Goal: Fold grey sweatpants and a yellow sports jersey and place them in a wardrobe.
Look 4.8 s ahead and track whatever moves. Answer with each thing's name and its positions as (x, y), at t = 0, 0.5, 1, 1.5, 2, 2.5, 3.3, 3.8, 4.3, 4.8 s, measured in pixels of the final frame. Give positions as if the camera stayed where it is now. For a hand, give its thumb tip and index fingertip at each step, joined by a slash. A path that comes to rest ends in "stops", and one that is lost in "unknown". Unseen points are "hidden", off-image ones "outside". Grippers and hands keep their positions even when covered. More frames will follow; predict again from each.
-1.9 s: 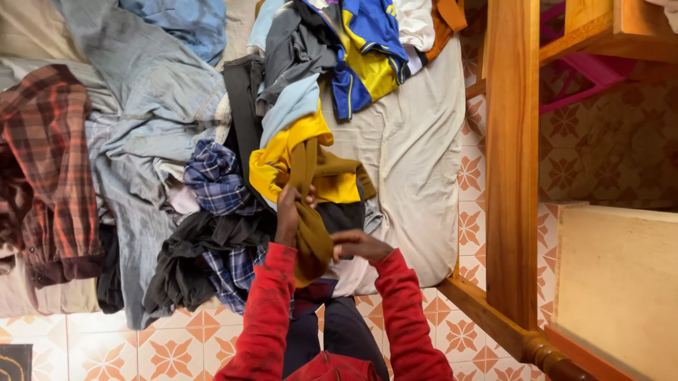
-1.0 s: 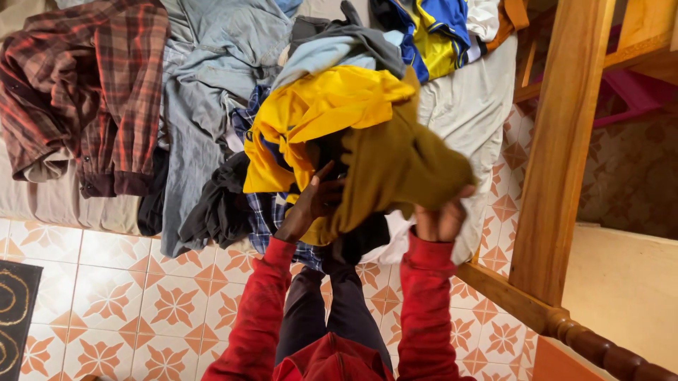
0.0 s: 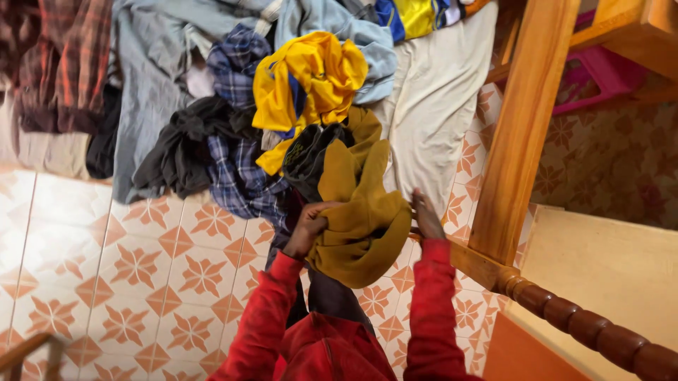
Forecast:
mustard hoodie: (358, 217) (231, 194) (170, 170) (182, 166) (188, 146) (222, 149) (237, 145) (196, 136) (181, 147) (170, 168)
light grey garment: (373, 203) (266, 212) (259, 201) (273, 169) (316, 160) (332, 156) (341, 206) (249, 176) (240, 198) (332, 95)
left hand: (327, 219)/(345, 205) (178, 232)/(175, 212) (73, 235)/(79, 213) (227, 192)/(192, 169) (201, 176)/(166, 147) (253, 165)/(204, 155) (215, 173)/(199, 167) (204, 213)/(177, 185) (109, 183)/(129, 178) (173, 204)/(129, 196)
right hand: (416, 191)/(411, 195) (284, 171)/(270, 176) (265, 154)/(246, 155) (291, 152)/(279, 143) (399, 128)/(382, 130) (379, 134)/(367, 133) (329, 149)/(325, 141) (221, 208)/(212, 165) (253, 187)/(237, 171) (395, 105)/(410, 71)

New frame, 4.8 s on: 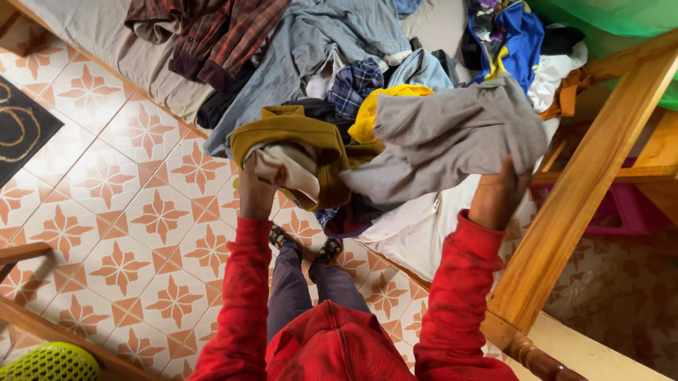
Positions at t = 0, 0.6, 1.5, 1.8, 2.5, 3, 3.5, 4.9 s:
mustard hoodie: (297, 143) (254, 187) (110, 290) (153, 307) outside outside outside outside
light grey garment: (450, 138) (396, 155) (396, 155) hidden hidden hidden hidden hidden
left hand: (284, 171)/(256, 150) (191, 206)/(195, 180) (151, 343)/(142, 322) outside outside outside outside outside
right hand: (514, 160)/(530, 142) (338, 159)/(335, 144) (84, 220)/(59, 235) (134, 260)/(104, 276) outside outside outside outside

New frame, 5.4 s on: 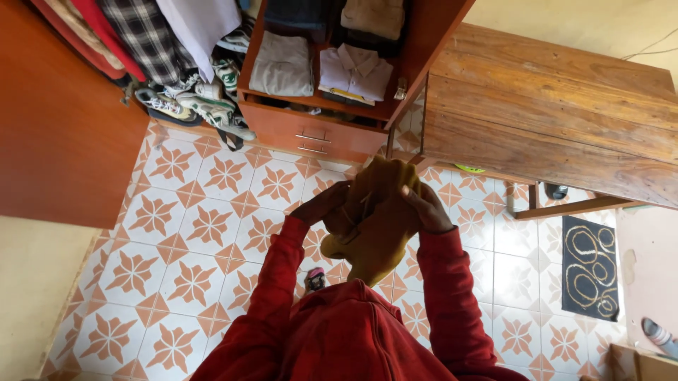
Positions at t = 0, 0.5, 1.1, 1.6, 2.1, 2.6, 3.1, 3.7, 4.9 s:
mustard hoodie: (373, 220) (334, 168) (310, 91) (309, 71) (324, 35) (313, 25) outside outside (336, 91)
left hand: (344, 195)/(354, 183) (317, 131)/(322, 101) (280, 48)/outside (277, 38)/(270, 17) outside outside outside outside outside
right hand: (408, 184)/(394, 173) (411, 151)/(401, 146) (362, 79)/(365, 71) (358, 44)/(348, 42) outside outside outside outside (386, 42)/(381, 33)

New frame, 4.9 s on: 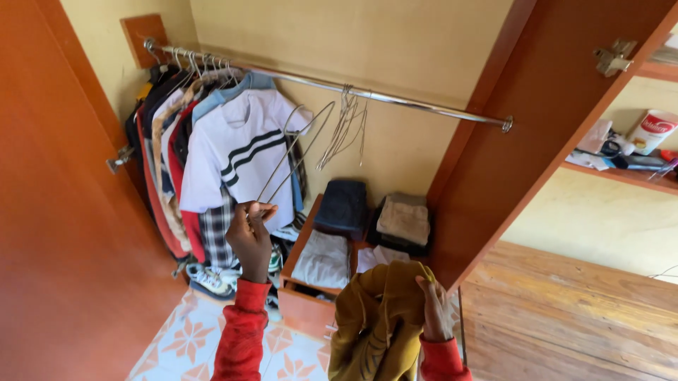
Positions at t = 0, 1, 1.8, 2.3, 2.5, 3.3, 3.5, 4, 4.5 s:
mustard hoodie: (379, 320) (394, 340) (355, 364) (346, 366) (352, 356) (319, 323) (309, 316) (297, 319) (305, 327)
wire hanger: (295, 153) (284, 275) (326, 289) (330, 267) (355, 273) (358, 282) (349, 273) (328, 340) (318, 338)
left hand: (255, 203)/(264, 206) (210, 246)/(222, 252) (297, 243)/(300, 253) (309, 259)/(307, 239) (332, 324)/(326, 318) (294, 284)/(297, 274) (292, 275)/(293, 271) (265, 247)/(261, 259) (269, 253)/(265, 264)
right hand: (426, 283)/(420, 273) (449, 333)/(449, 333) (397, 337)/(399, 318) (373, 319)/(372, 308) (384, 307)/(378, 305) (373, 314)/(372, 313) (365, 303)/(367, 301) (318, 333)/(314, 311) (315, 351)/(313, 338)

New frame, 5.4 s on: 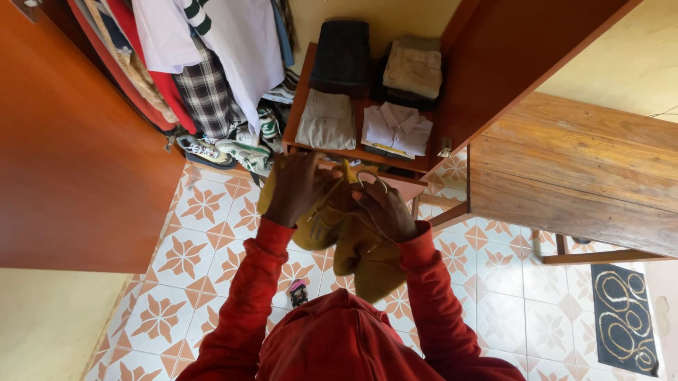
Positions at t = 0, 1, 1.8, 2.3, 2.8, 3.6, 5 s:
mustard hoodie: (339, 220) (297, 184) (261, 180) (264, 141) (265, 73) (265, 17) (266, 43)
wire hanger: (366, 182) (266, 127) (176, 81) outside outside outside outside
left hand: (339, 171)/(326, 156) (252, 170)/(225, 173) (168, 134)/(140, 143) (185, 111)/(183, 101) outside outside outside
right hand: (356, 197)/(356, 188) (363, 148)/(368, 124) (306, 106)/(305, 92) (287, 13)/outside outside outside outside

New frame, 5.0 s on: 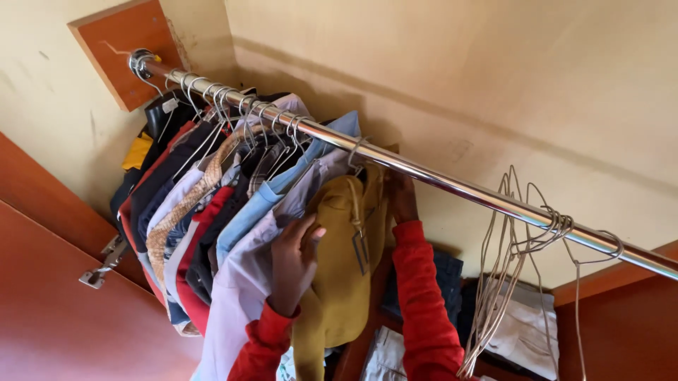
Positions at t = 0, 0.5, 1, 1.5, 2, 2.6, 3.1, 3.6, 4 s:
mustard hoodie: (341, 259) (315, 259) (308, 254) (309, 254) (309, 254) (309, 254) hidden hidden hidden
wire hanger: (355, 164) (324, 157) (302, 148) (315, 142) hidden hidden hidden hidden hidden
left hand: (319, 228)/(313, 216) (271, 234)/(274, 220) (261, 236)/(250, 222) (276, 278)/(271, 261) (398, 366)/(406, 371) outside outside unknown
right hand: (389, 176)/(392, 160) (356, 172)/(366, 150) (338, 170)/(346, 152) (362, 226)/(360, 217) outside/(412, 360) outside unknown

